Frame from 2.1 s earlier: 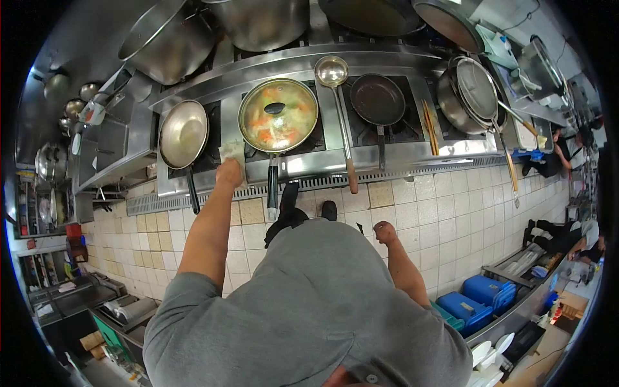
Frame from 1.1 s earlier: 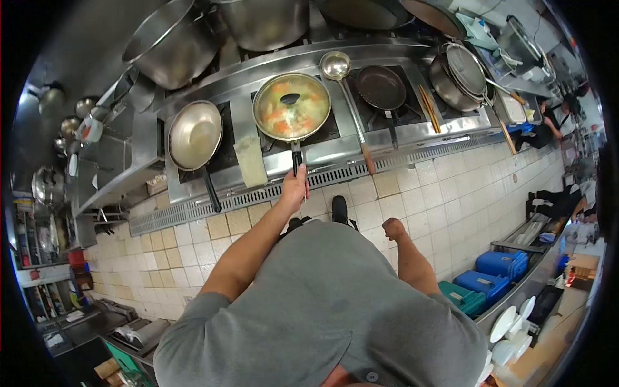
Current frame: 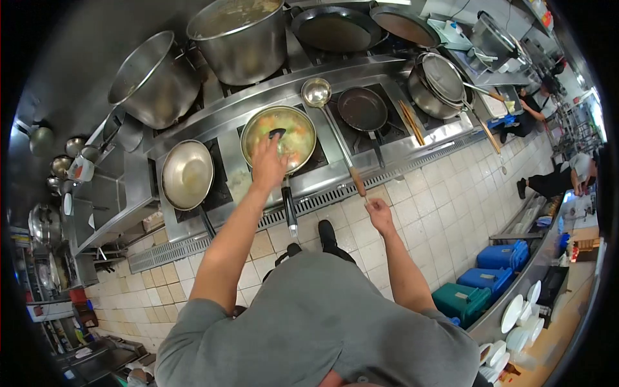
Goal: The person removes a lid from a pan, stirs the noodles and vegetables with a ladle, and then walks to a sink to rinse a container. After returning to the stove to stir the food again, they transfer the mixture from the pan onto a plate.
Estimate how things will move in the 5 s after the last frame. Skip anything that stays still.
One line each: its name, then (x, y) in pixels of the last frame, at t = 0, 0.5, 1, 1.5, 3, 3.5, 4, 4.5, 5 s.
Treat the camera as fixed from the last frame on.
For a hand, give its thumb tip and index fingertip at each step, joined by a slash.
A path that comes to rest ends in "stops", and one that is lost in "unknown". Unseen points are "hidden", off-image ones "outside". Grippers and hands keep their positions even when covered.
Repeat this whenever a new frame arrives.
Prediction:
glass lid with black knob: (279, 139) (277, 133) (172, 40) (165, 53) hidden hidden hidden hidden hidden
long steel ladle with wooden grip: (336, 133) (338, 134) (351, 144) (325, 142) (326, 158) (331, 178) (320, 189) (321, 188) (317, 182)
left hand: (284, 153)/(274, 132) (278, 132)/(276, 123) (167, 30)/(165, 25) (167, 26)/(161, 20) (292, 203)/(296, 208) stops
right hand: (366, 204)/(368, 202) (349, 173)/(350, 175) (355, 219)/(357, 214) (328, 217)/(333, 209) (369, 187)/(359, 169) (372, 202)/(367, 196) (351, 216)/(346, 210) (349, 221)/(345, 218) (342, 213)/(340, 207)

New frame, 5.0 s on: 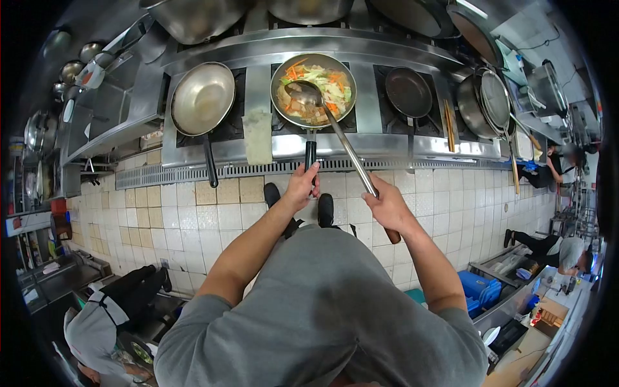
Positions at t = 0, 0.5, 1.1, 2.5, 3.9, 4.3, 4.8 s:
long steel ladle with wooden grip: (348, 149) (360, 141) (345, 129) (329, 118) (369, 134) (359, 135) (363, 129)
right hand: (367, 192)/(367, 185) (372, 178)/(375, 158) (355, 166)/(358, 151) (324, 149)/(327, 144) (407, 173)/(401, 153) (387, 179)/(385, 161) (394, 177)/(393, 155)

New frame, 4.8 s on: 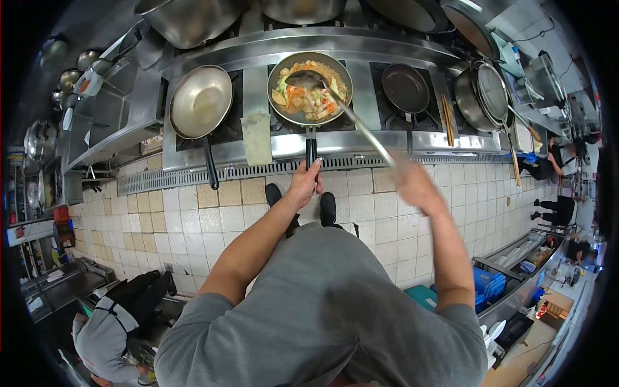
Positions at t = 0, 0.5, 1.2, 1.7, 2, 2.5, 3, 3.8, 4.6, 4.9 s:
long steel ladle with wooden grip: (361, 126) (378, 116) (345, 116) (362, 131) (361, 136) (343, 142) (355, 133) (337, 123) (328, 128) (354, 130)
right hand: (394, 172)/(392, 150) (431, 144)/(416, 123) (378, 155)/(373, 134) (382, 177)/(385, 154) (373, 179)/(377, 157) (353, 188)/(355, 173) (363, 170)/(365, 155) (340, 153)/(338, 153) (338, 164)/(339, 150) (360, 163)/(364, 148)

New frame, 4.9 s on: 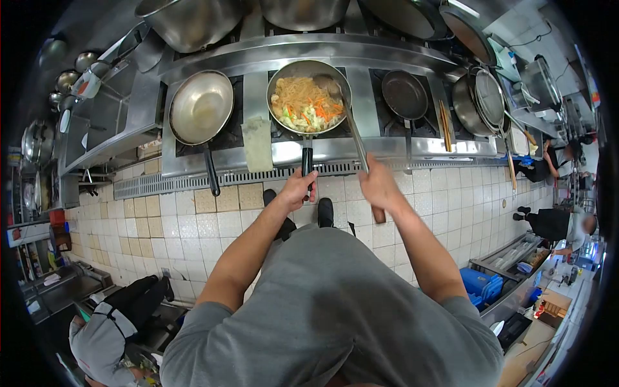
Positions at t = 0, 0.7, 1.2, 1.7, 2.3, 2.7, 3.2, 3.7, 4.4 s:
long steel ladle with wooden grip: (356, 138) (341, 131) (333, 129) (336, 128) (400, 118) (390, 116) (389, 127) (357, 154) (327, 141)
left hand: (316, 170)/(313, 174) (317, 170)/(314, 173) (311, 164)/(312, 170) (307, 163)/(310, 164) (310, 162)/(314, 164) (311, 163)/(313, 169) (311, 163)/(312, 169) (312, 163)/(315, 164) (311, 157)/(315, 168)
right hand: (362, 171)/(366, 155) (341, 161)/(338, 161) (330, 158)/(330, 147) (380, 156)/(369, 133) (457, 149)/(442, 126) (446, 138)/(423, 121) (445, 159)/(434, 136) (400, 188)/(391, 167) (343, 184)/(348, 178)

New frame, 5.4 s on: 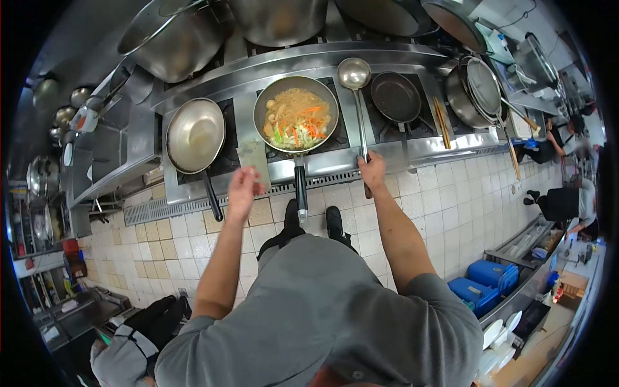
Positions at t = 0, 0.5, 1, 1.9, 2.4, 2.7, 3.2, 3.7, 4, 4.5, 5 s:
glass lid with black knob: (180, 5) (187, 6) (228, 42) (296, 113) stops
left hand: (250, 166)/(254, 164) outside unknown
right hand: (360, 157)/(364, 153) (393, 241)/(405, 235) unknown

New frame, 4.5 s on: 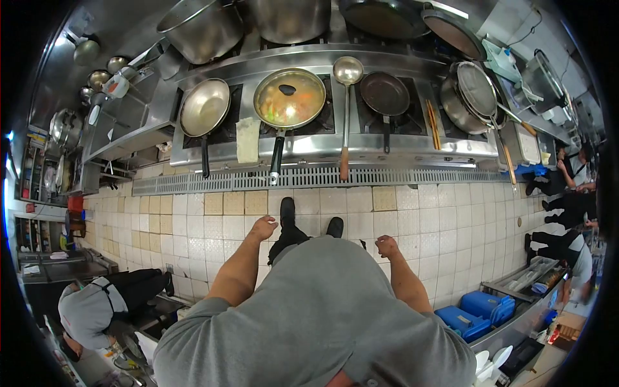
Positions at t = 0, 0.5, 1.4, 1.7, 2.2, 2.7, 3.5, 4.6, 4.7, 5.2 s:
left hand: (276, 222)/(273, 218) (272, 226)/(269, 224) (275, 222)/(271, 218) (275, 220)/(271, 217) (274, 224)/(270, 221) (273, 226)/(269, 222) (275, 223)/(271, 220) (265, 228)/(262, 225) (261, 226)/(259, 221) (214, 266)/(214, 262)
right hand: (376, 240)/(377, 238) (378, 241)/(379, 241) (379, 240)/(380, 238) (378, 239)/(379, 237) (375, 241)/(376, 239) (375, 238)/(377, 237) (376, 240)/(378, 239) (375, 242)/(378, 242) (373, 247)/(376, 250) (311, 271)/(315, 273)

